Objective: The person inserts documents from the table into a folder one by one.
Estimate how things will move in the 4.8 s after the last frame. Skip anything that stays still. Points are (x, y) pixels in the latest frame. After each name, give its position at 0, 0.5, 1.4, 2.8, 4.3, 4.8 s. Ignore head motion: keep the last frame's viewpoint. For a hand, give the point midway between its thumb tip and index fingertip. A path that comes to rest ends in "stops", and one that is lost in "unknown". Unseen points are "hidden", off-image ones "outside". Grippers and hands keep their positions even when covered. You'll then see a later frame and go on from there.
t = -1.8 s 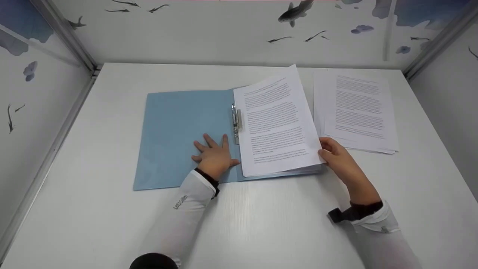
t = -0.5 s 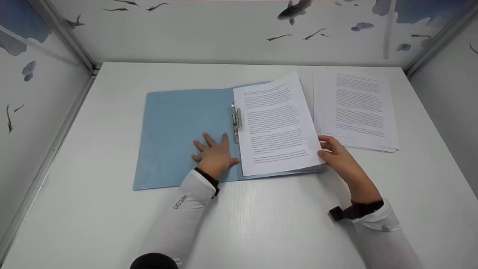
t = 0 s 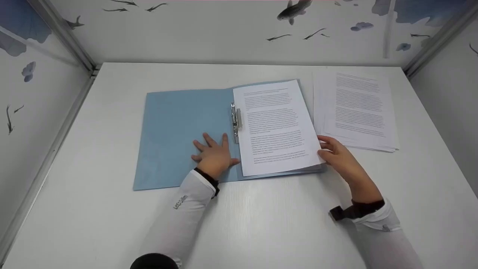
printed paper sheet: (359, 107) (359, 107) (359, 107) (359, 107) (363, 107) (369, 99)
right hand: (320, 144) (323, 142) (332, 138) (386, 135) (404, 132) (408, 132)

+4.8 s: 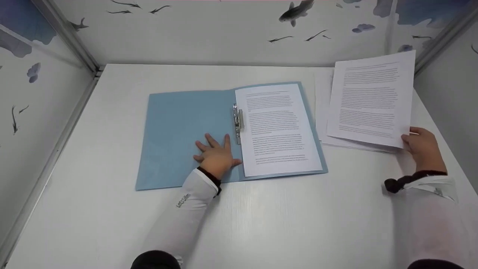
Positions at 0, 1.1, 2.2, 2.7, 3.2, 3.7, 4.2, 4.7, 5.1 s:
printed paper sheet: (370, 100) (330, 86) (288, 118) (279, 126) (277, 126) stops
right hand: (409, 134) (365, 122) (331, 137) (323, 138) (319, 139) (321, 140) (319, 142) (320, 144) (324, 143)

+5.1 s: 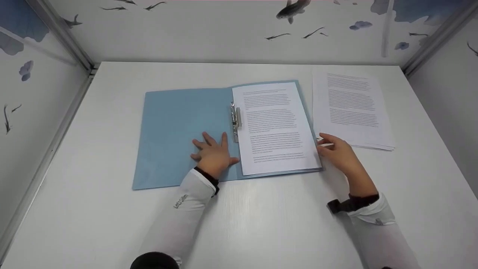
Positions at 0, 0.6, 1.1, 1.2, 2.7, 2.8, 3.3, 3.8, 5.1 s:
printed paper sheet: (352, 106) (352, 106) (352, 106) (352, 106) (353, 107) (353, 106) (357, 98) (367, 86) (302, 103)
right hand: (322, 141) (353, 119) (382, 115) (385, 117) (392, 129) (393, 130) (399, 124) (406, 117) (344, 130)

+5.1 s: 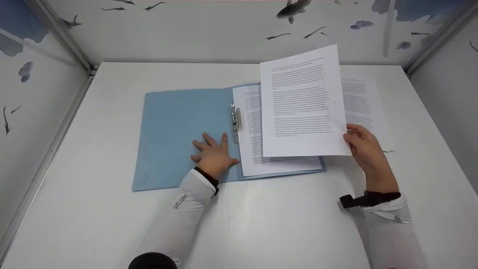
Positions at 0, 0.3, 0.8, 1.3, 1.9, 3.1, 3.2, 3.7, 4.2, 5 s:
printed paper sheet: (302, 105) (289, 113) (281, 120) (277, 123) (274, 125) stops
right hand: (345, 131) (333, 134) (326, 135) (322, 137) (319, 137) (317, 139) (318, 139) (321, 137) (338, 125) (384, 125)

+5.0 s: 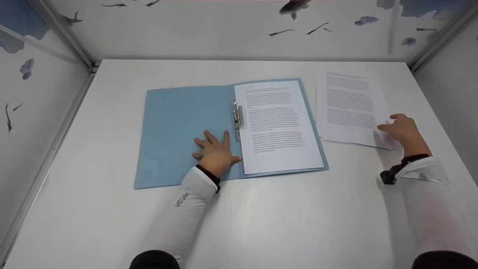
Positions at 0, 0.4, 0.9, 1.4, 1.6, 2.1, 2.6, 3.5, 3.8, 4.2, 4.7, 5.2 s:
printed paper sheet: (353, 106) (353, 106) (355, 107) (356, 106) (357, 106) (360, 106) (363, 105) (336, 88) (306, 101) (295, 111) (286, 123) (280, 121)
right hand: (388, 123) (383, 128) (385, 131) (393, 129) (395, 129) (402, 128) (409, 125) (377, 118) (350, 123) (338, 126) (331, 129) (325, 129)

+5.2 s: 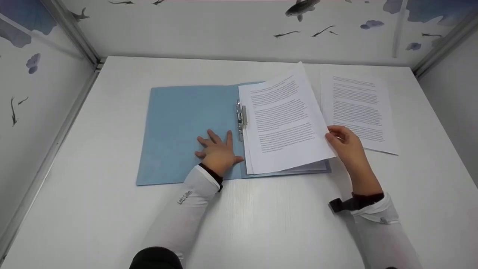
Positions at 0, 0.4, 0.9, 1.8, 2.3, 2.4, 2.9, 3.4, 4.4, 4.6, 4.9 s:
right hand: (328, 132) (326, 132) (322, 134) (321, 137) (322, 139) (323, 139) (352, 119) (394, 126) (390, 137) stops

